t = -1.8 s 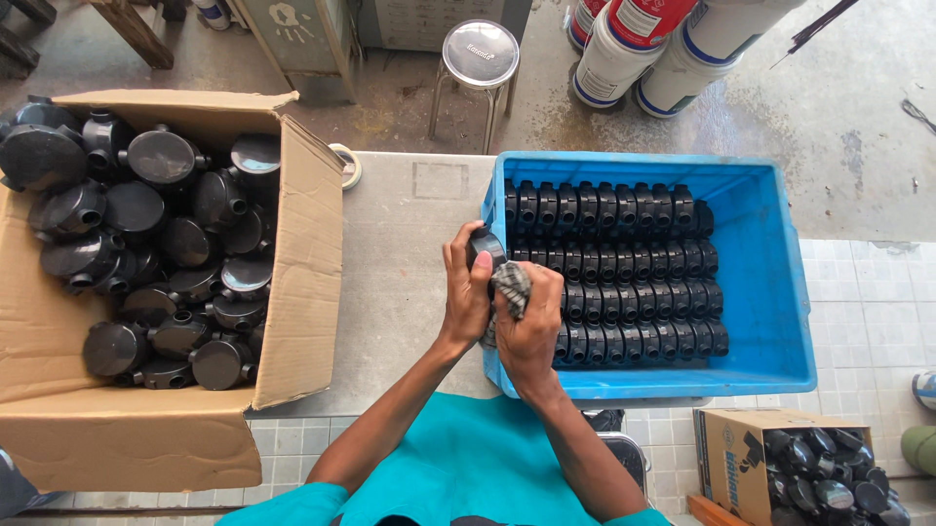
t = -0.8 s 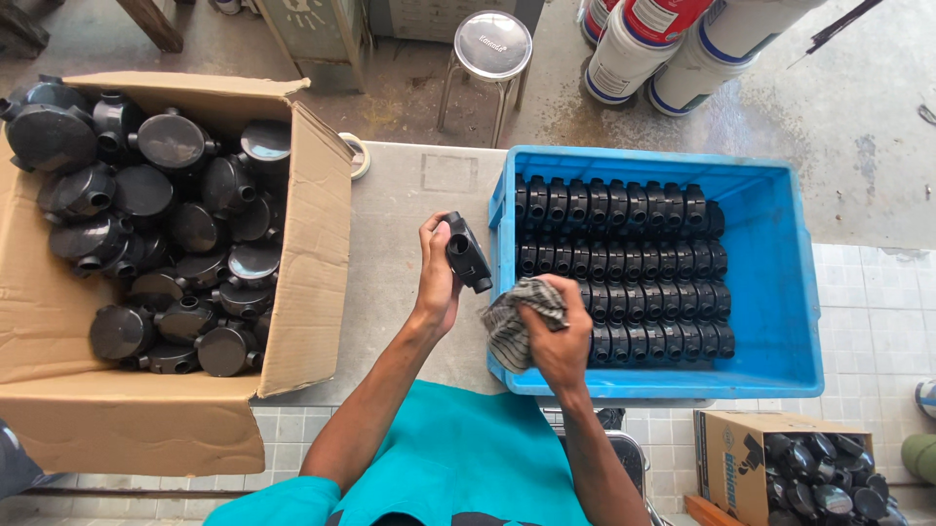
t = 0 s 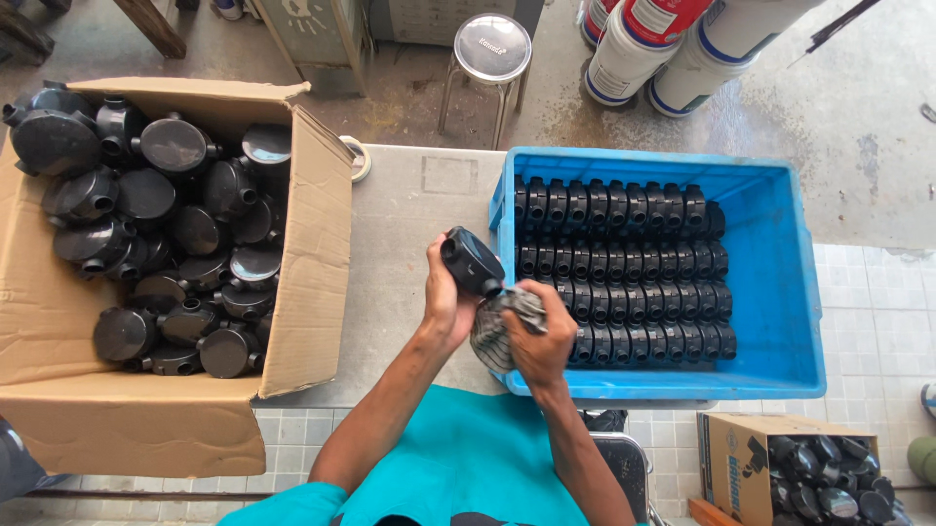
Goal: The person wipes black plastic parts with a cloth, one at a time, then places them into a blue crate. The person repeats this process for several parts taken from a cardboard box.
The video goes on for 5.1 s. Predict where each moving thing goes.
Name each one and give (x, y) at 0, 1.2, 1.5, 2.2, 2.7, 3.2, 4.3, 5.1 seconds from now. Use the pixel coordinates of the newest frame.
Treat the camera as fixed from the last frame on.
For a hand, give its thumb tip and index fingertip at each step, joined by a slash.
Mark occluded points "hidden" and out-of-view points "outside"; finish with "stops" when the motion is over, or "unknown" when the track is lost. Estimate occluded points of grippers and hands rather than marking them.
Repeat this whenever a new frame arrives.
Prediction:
gray checkered cloth: (505, 324) (525, 313) (522, 318) (522, 301) (508, 319) (523, 310) (511, 316) (536, 293)
black round plastic junction box: (472, 263) (488, 267) (481, 273) (498, 258) (490, 273) (487, 250) (495, 255) (498, 258)
black round plastic lid: (464, 269) (481, 273) (471, 277) (489, 260) (479, 273) (479, 249) (491, 258) (491, 255)
left hand: (445, 243)/(470, 243) (470, 262)/(476, 257) (482, 272)/(481, 248) (475, 243)/(519, 253) (474, 247)/(493, 260) (455, 235)/(486, 233) (477, 257)/(484, 240) (491, 274)/(489, 242)
right hand: (498, 311)/(517, 294) (510, 301)/(531, 280) (511, 302)/(527, 280) (525, 303)/(528, 274) (509, 308)/(521, 289) (537, 302)/(547, 281) (513, 295)/(522, 282) (525, 283)/(542, 270)

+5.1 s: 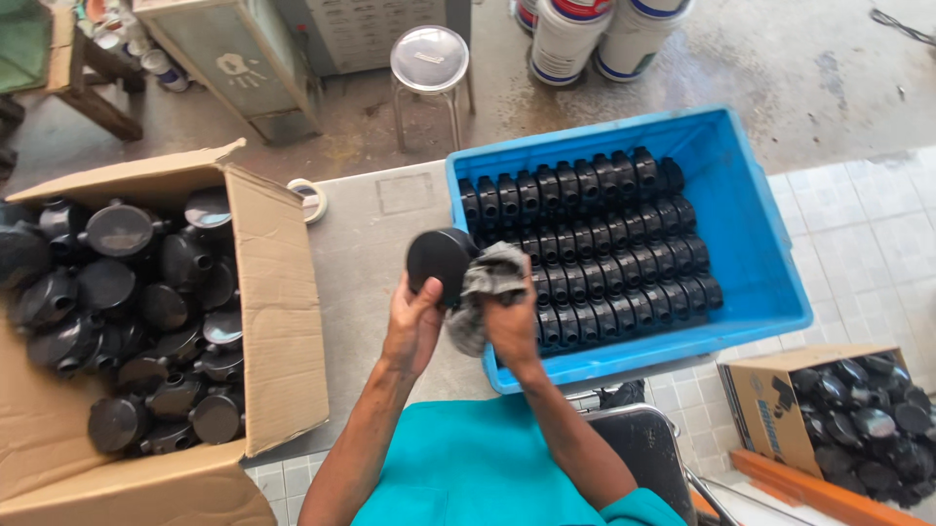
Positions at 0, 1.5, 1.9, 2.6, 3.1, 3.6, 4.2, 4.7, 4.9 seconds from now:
gray checkered cloth: (487, 292) (478, 300) (518, 319) (481, 334) (478, 349) (482, 348) (513, 363) (520, 364) (504, 370)
black round plastic junction box: (445, 267) (452, 256) (479, 278) (471, 273) (475, 288) (474, 290) (479, 319) (474, 316) (464, 322)
black round plastic lid: (437, 266) (443, 255) (475, 278) (461, 273) (466, 289) (465, 291) (463, 310) (453, 286) (423, 259)
left hand: (440, 284)/(433, 253) (441, 271)/(443, 255) (493, 306)/(463, 331) (478, 300)/(474, 243) (475, 325)/(475, 255) (472, 323)/(477, 262) (449, 352)/(487, 281) (429, 321)/(453, 253) (380, 268)/(447, 254)
right hand: (474, 285)/(487, 269) (474, 295)/(487, 264) (499, 276)/(515, 229) (458, 339)/(482, 247) (477, 357)/(483, 264) (480, 355)/(482, 267) (498, 331)/(464, 314) (490, 315)/(465, 292) (494, 327)/(472, 310)

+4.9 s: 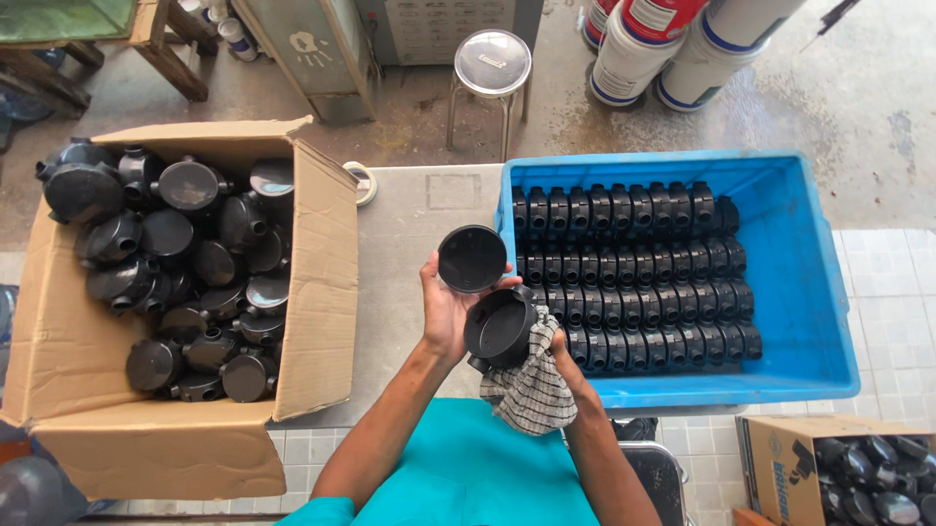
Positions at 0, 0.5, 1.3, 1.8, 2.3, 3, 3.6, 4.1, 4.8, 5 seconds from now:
gray checkered cloth: (532, 383) (578, 303) (517, 286) (533, 276) (529, 350) (536, 375) (538, 336) (496, 342) (494, 379) (494, 330)
black round plastic junction box: (500, 327) (481, 342) (499, 353) (485, 331) (479, 318) (481, 332) (461, 306) (478, 311) (481, 323) (486, 326)
black round plastic lid: (472, 259) (463, 269) (500, 277) (484, 264) (481, 263) (484, 300) (438, 240) (494, 249) (491, 266) (498, 271)
left hand: (429, 260)/(496, 258) (419, 266)/(491, 278) (488, 277)/(518, 273) (464, 262)/(494, 246) (463, 288)/(486, 243) (449, 326)/(490, 281) (392, 260)/(475, 255) (452, 253)/(504, 264) (455, 266)/(506, 280) (460, 273)/(508, 286)
right hand: (530, 337)/(509, 317) (574, 291)/(602, 274) (517, 293)/(515, 282) (524, 286)/(540, 263) (501, 330)/(509, 337) (501, 335)/(517, 348) (537, 331)/(560, 300) (491, 351)/(468, 330) (477, 361)/(470, 343) (515, 331)/(499, 312)

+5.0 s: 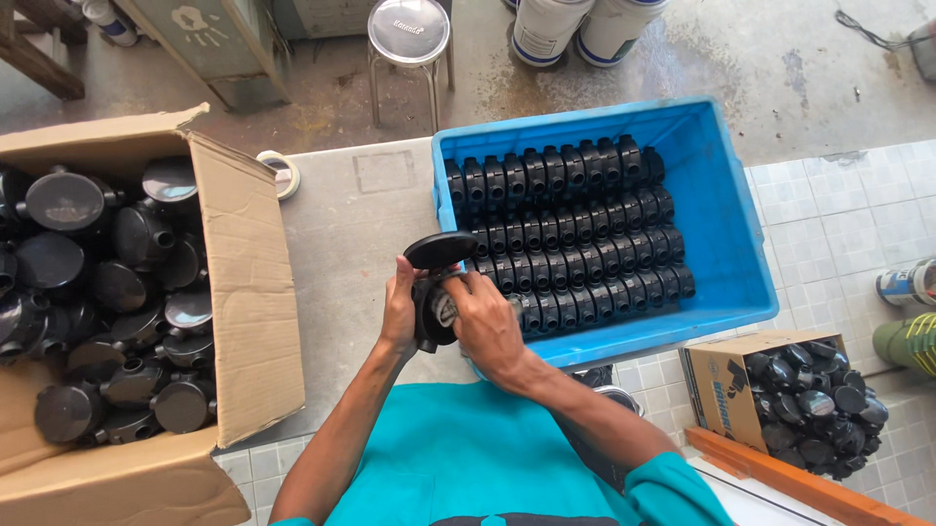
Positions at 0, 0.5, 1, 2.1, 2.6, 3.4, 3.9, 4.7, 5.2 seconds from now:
gray checkered cloth: (446, 310) (493, 318) (472, 307) (512, 297) stops
black round plastic junction box: (436, 308) (382, 293) (399, 297) (451, 310) (446, 302) (488, 279) (638, 218) (657, 161) (658, 162)
black round plastic lid: (440, 250) (343, 228) (366, 232) (419, 267) (440, 295) (490, 280) (651, 217) hidden hidden
left hand: (400, 258)/(452, 264) (306, 257)/(383, 246) (327, 259)/(405, 251) (387, 279)/(426, 242) (455, 331)/(462, 276) (483, 311)/(472, 292) (630, 245)/(637, 223) (630, 234)/(625, 221) (609, 262)/(606, 250)
right hand: (467, 308)/(448, 292) (496, 333)/(472, 302) (441, 368)/(437, 318) (471, 286)/(462, 287) (463, 292)/(462, 267) (518, 280)/(520, 253) (627, 243)/(655, 220) (641, 169)/(652, 155) (641, 177)/(663, 157)

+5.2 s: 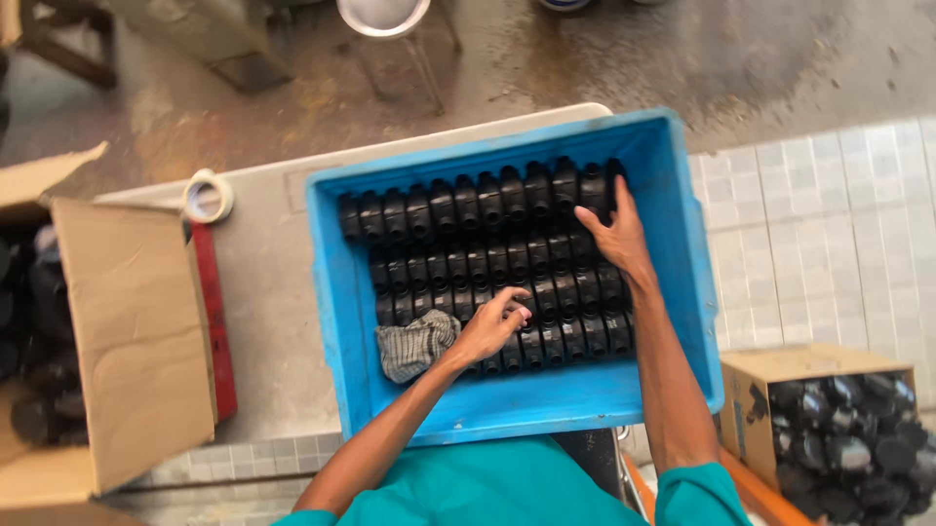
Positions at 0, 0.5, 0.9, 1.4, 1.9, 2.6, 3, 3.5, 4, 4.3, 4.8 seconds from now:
gray checkered cloth: (417, 345) (417, 345) (417, 345) (417, 345) (417, 345) (417, 345) (402, 354) (410, 374) (322, 447) (319, 421) (260, 389)
black round plastic junction box: (55, 282) (55, 282) (55, 282) (55, 282) (63, 281) (161, 393) (241, 405) (216, 444) (232, 431) (222, 415) (253, 388)
left hand: (525, 318)/(530, 299) (453, 364)/(461, 351) (342, 377)/(353, 366) (57, 357)/(47, 340) (61, 321)/(60, 295) (124, 411)/(173, 381) (202, 399)/(262, 363) (184, 438)/(241, 387) (190, 437)/(244, 389) (189, 408)/(232, 360) (236, 381)/(266, 341)
right hand: (575, 213)/(617, 181) (558, 274)/(589, 239) (399, 348)/(403, 318) (66, 370)/(71, 334) (63, 295)/(112, 290) (198, 408)/(207, 385) (387, 372)/(408, 335) (411, 384)/(419, 382) (270, 411)/(288, 399) (276, 405)/(313, 389) (223, 396)/(227, 381)

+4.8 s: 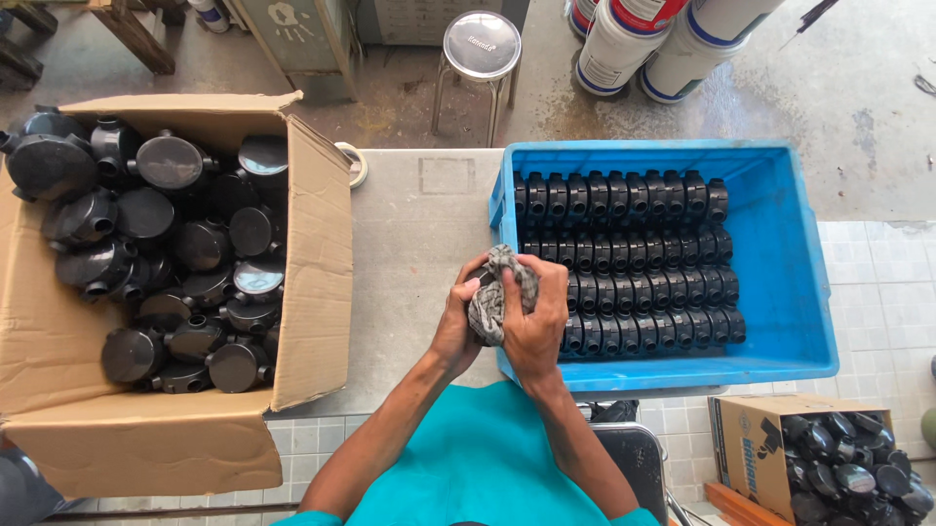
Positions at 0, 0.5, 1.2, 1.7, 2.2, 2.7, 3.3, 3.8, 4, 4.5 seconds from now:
gray checkered cloth: (497, 295) (502, 301) (505, 302) (528, 288) (529, 295) (528, 298) (534, 309) (545, 312) (545, 315) (544, 325)
black round plastic junction box: (484, 297) (485, 306) (483, 324) (508, 284) (518, 304) (511, 296) (500, 321) (505, 324) (504, 310) (496, 328)
left hand: (474, 286)/(493, 259) (473, 280)/(502, 265) (475, 293)/(492, 276) (512, 311)/(494, 254) (522, 352)/(519, 281) (507, 324)/(494, 272) (473, 324)/(497, 264) (507, 322)/(509, 287) (491, 288)/(507, 273) (486, 302)/(505, 300)
right hand: (509, 278)/(518, 263) (484, 292)/(495, 286) (517, 272)/(525, 275) (536, 292)/(542, 269) (532, 281)/(536, 271) (534, 297)/(543, 279) (509, 333)/(529, 283) (534, 298)/(538, 288) (556, 296)/(540, 288) (531, 332)/(536, 307)

